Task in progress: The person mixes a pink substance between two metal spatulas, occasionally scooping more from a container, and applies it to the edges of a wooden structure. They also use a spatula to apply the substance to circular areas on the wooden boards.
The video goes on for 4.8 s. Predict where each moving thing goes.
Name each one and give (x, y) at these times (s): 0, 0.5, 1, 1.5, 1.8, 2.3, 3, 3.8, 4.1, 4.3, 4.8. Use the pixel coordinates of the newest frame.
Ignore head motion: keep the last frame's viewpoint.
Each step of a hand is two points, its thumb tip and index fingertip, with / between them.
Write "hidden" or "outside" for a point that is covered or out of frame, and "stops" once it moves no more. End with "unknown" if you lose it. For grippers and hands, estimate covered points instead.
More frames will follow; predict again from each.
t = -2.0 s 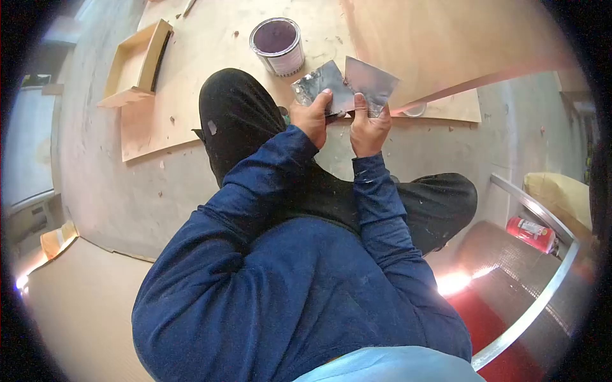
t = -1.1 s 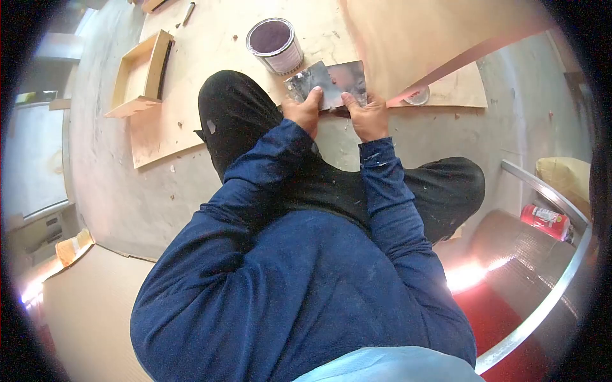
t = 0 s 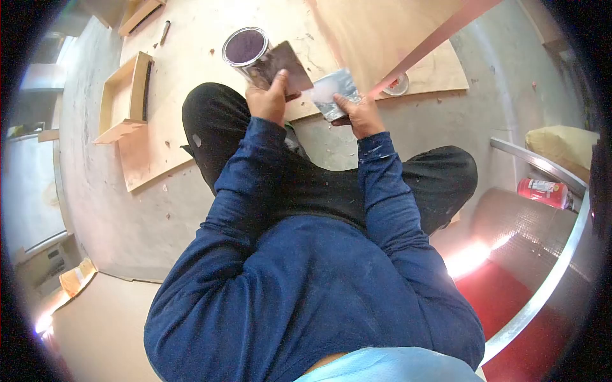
wide metal spatula with crusted edge: (281, 71) (271, 69) (296, 108) (294, 97) (293, 89) (290, 75) (282, 79) (286, 80) (286, 78) (283, 74) (291, 75)
shiny metal spatula: (335, 94) (320, 102) (342, 89) (328, 102) (327, 103) (313, 127) (318, 108) (334, 96) (329, 104) (335, 102) (390, 88)
left hand: (284, 71)/(278, 64) (266, 66)/(261, 60) (291, 99)/(290, 86) (288, 71)/(284, 64) (287, 75)/(275, 62) (290, 76)/(279, 66) (280, 78)/(273, 73) (284, 80)/(277, 74) (287, 79)/(281, 71) (284, 76)/(277, 70) (289, 74)/(288, 70)
right hand: (335, 100)/(339, 96) (330, 113)/(324, 105) (347, 90)/(347, 87) (334, 82)/(345, 67) (324, 90)/(330, 78) (317, 133)/(316, 119) (320, 115)/(328, 100) (336, 96)/(341, 93) (331, 103)/(338, 97) (338, 107)/(351, 85) (387, 95)/(399, 83)

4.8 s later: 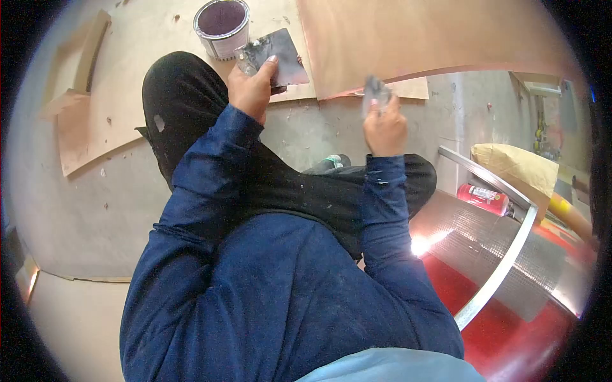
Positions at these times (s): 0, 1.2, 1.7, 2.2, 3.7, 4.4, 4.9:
wide metal spatula with crusted edge: (274, 59) (268, 59) (273, 61) (271, 66) (298, 73) (304, 85) hidden
shiny metal spatula: (376, 95) (392, 81) (370, 87) (346, 93) (324, 86) (328, 88) hidden
left hand: (274, 58)/(271, 52) (272, 57)/(269, 51) (277, 60)/(275, 56) (271, 62)/(262, 49) (305, 72)/(282, 61) unknown
right hand: (371, 101)/(385, 92) (386, 88)/(401, 78) (376, 97)/(386, 89) (345, 95)/(353, 89) (353, 87)/(326, 76) (367, 95)/(326, 86) unknown

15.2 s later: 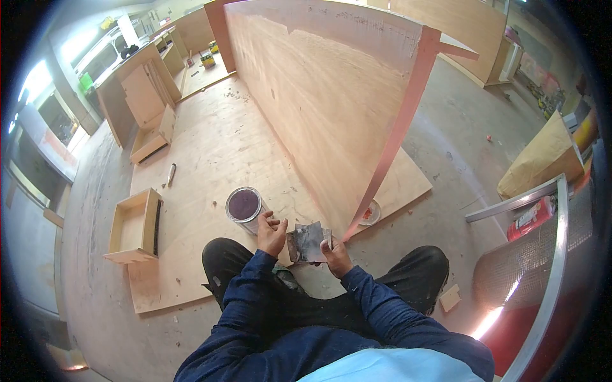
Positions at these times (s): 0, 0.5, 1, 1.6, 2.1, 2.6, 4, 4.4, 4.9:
left hand: (285, 220)/(271, 213) (286, 220)/(271, 213) (286, 220)/(272, 213) (287, 221)/(272, 213) (288, 221)/(273, 213) (298, 226)/(292, 225) (299, 231)/(294, 231) (303, 233)/(293, 226) (308, 241)/(293, 218)

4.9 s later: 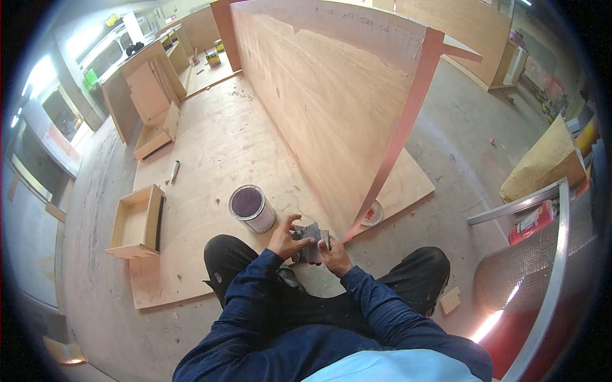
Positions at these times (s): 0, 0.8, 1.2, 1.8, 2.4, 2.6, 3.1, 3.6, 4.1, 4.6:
wide metal spatula with crusted edge: (303, 250) (308, 256) hidden hidden (311, 252) (311, 252) (311, 253) (304, 247) (305, 244) (273, 216)
shiny metal spatula: (312, 242) (310, 239) (312, 243) (312, 239) (303, 230) (303, 230) (308, 232) (312, 231) (314, 226) (309, 212)
left hand: (311, 240)/(296, 216) (315, 253)/(308, 224) (318, 265)/(311, 220) (315, 256)/(308, 220) (315, 244)/(289, 210) (314, 242)/(287, 210) (307, 233)/(283, 215) (291, 223)/(295, 219) (297, 233)/(298, 219) (256, 214)/(266, 210)
right hand: (319, 242)/(314, 240) (323, 241)/(317, 245) (324, 238)/(318, 248) (324, 238)/(319, 246) (327, 237)/(325, 246) (327, 237)/(324, 246) (327, 237)/(321, 241) (325, 236)/(322, 236) (329, 234)/(326, 233) (312, 220)/(314, 218)

